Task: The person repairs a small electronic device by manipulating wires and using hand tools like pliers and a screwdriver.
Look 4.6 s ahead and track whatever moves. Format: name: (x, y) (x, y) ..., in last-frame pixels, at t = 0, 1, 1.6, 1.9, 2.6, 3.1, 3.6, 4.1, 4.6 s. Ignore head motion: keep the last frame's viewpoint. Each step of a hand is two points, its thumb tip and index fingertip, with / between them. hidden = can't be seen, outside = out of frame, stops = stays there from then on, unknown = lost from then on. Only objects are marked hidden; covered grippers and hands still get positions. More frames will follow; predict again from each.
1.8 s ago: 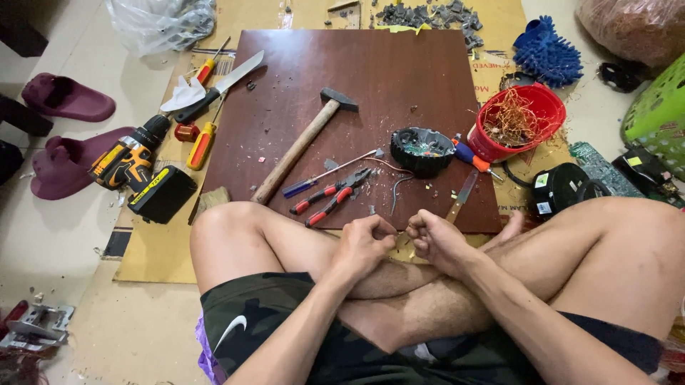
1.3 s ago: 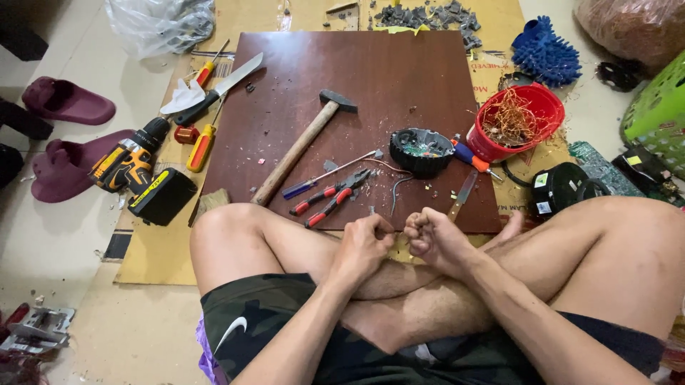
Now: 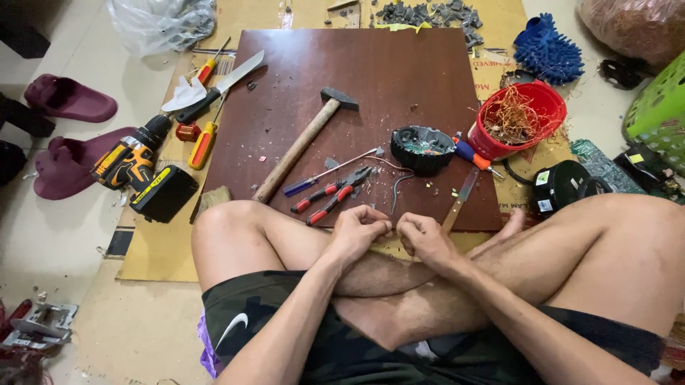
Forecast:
left hand: (393, 227)/(390, 221) (392, 239)/(389, 238) (386, 226)/(387, 220) (392, 232)/(393, 226) (389, 227)/(388, 222) (387, 221)/(389, 217) (393, 226)/(394, 219) (395, 231)/(398, 228) (390, 221)/(393, 219)
right hand: (401, 227)/(399, 241) (400, 232)/(404, 238) (395, 233)/(402, 242) (407, 219)/(416, 225) (405, 216)/(412, 222) (407, 219)/(405, 211) (398, 223)/(395, 229) (407, 222)/(409, 234) (400, 231)/(403, 241)

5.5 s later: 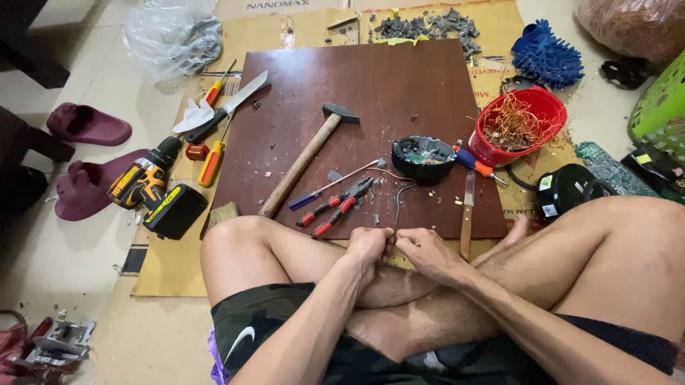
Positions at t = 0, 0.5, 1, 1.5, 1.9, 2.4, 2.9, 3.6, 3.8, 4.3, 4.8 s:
left hand: (390, 230)/(393, 241) (387, 221)/(390, 220) (392, 232)/(394, 225) (396, 233)/(397, 228) (399, 234)/(400, 227) (392, 230)/(390, 220) (392, 230)/(390, 220) (396, 233)/(392, 226) (398, 237)/(395, 230) (396, 235)/(394, 229) (404, 247)/(397, 233)
right hand: (399, 243)/(403, 257) (404, 239)/(411, 250) (412, 228)/(420, 237) (414, 225)/(423, 235) (412, 237)/(416, 252) (416, 230)/(414, 240) (414, 229)/(411, 238) (402, 232)/(399, 231) stops

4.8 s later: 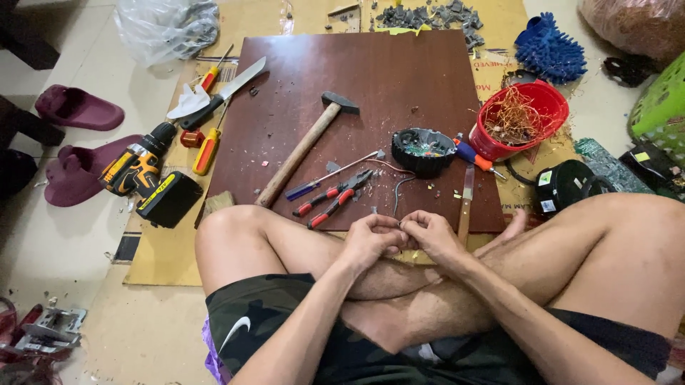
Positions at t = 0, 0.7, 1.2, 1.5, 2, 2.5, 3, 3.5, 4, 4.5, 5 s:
left hand: (404, 239)/(397, 224) (399, 229)/(397, 220) (396, 228)/(399, 224) (394, 225)/(396, 224) (400, 232)/(397, 234) (399, 234)/(400, 238) (396, 230)/(394, 233) (399, 225)/(397, 230) (401, 229)/(400, 232) (401, 225)/(401, 236) (394, 218)/(400, 227)

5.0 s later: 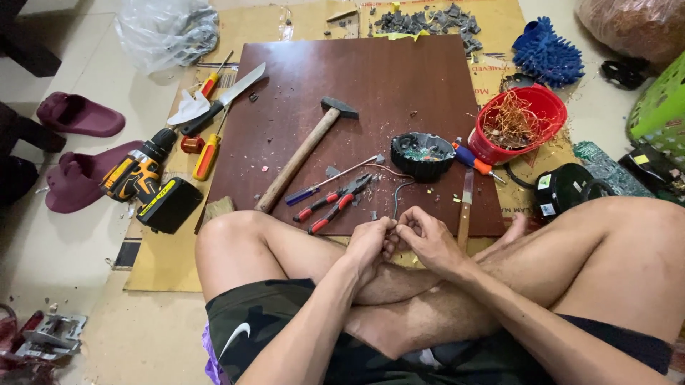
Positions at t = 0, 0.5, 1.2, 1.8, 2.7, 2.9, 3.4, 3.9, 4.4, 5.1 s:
left hand: (393, 223)/(399, 232) (395, 227)/(396, 216) (395, 233)/(398, 226) (393, 229)/(397, 223) (402, 237)/(404, 233) (400, 228)/(402, 229) (396, 224)/(397, 224) (390, 214)/(389, 213) (394, 227)/(392, 217) (400, 234)/(404, 230)
right hand: (398, 231)/(399, 229) (403, 229)/(401, 223) (400, 235)/(404, 232) (403, 231)/(405, 227) (406, 232)/(405, 235) (405, 230)/(408, 232) (401, 235)/(404, 230) (402, 232)/(401, 231) (400, 234)/(401, 235) (419, 214)/(418, 219)

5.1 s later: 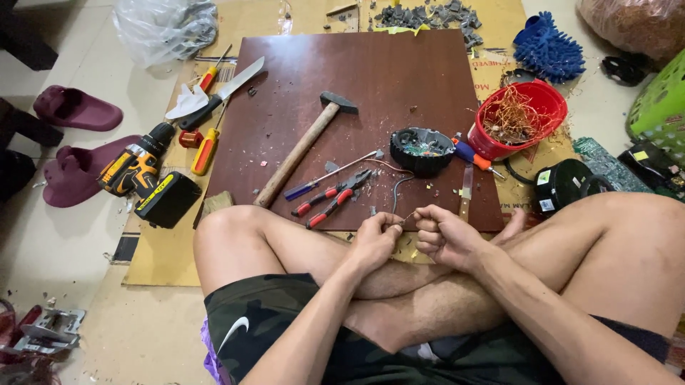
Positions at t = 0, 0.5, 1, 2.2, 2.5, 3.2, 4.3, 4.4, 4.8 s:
small copper-wound coil component: (401, 225) (394, 228) (395, 230) (385, 227) (388, 228) (390, 222) (396, 229) (398, 231) (382, 221)
left hand: (400, 231)/(403, 227) (387, 227)/(394, 231) (388, 224)/(391, 234) (386, 227)/(387, 233) (393, 232)/(392, 239) (388, 217)/(389, 229) (393, 235)/(395, 235) (396, 235)/(397, 233) (379, 222)/(382, 215)
right hand: (418, 211)/(417, 215) (411, 218)/(411, 224) (410, 218)/(409, 223) (407, 230)/(407, 227) (411, 210)/(413, 184) (396, 231)/(394, 220) (399, 235)/(399, 233) (402, 234)/(400, 237) (410, 219)/(414, 221)

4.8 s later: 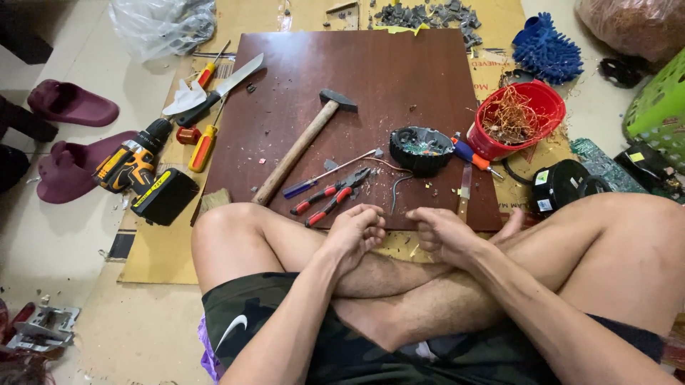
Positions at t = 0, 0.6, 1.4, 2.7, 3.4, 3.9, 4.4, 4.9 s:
small copper-wound coil component: (382, 217) (386, 218) (390, 211) (383, 214) (384, 213) (395, 218) stops
left hand: (379, 219)/(382, 212) (380, 211)/(379, 207) (387, 210)/(384, 203) (379, 210)/(380, 207) (380, 211)/(379, 207) (394, 226)/(394, 215) (394, 228)/(394, 218) (394, 230)/(394, 227)
right hand: (410, 216)/(414, 218) (396, 232)/(396, 232) (418, 195)/(422, 212) (500, 113)/(498, 111) (424, 194)/(422, 190) (397, 221)/(396, 215) (396, 225)/(399, 211) (400, 226)/(400, 220)

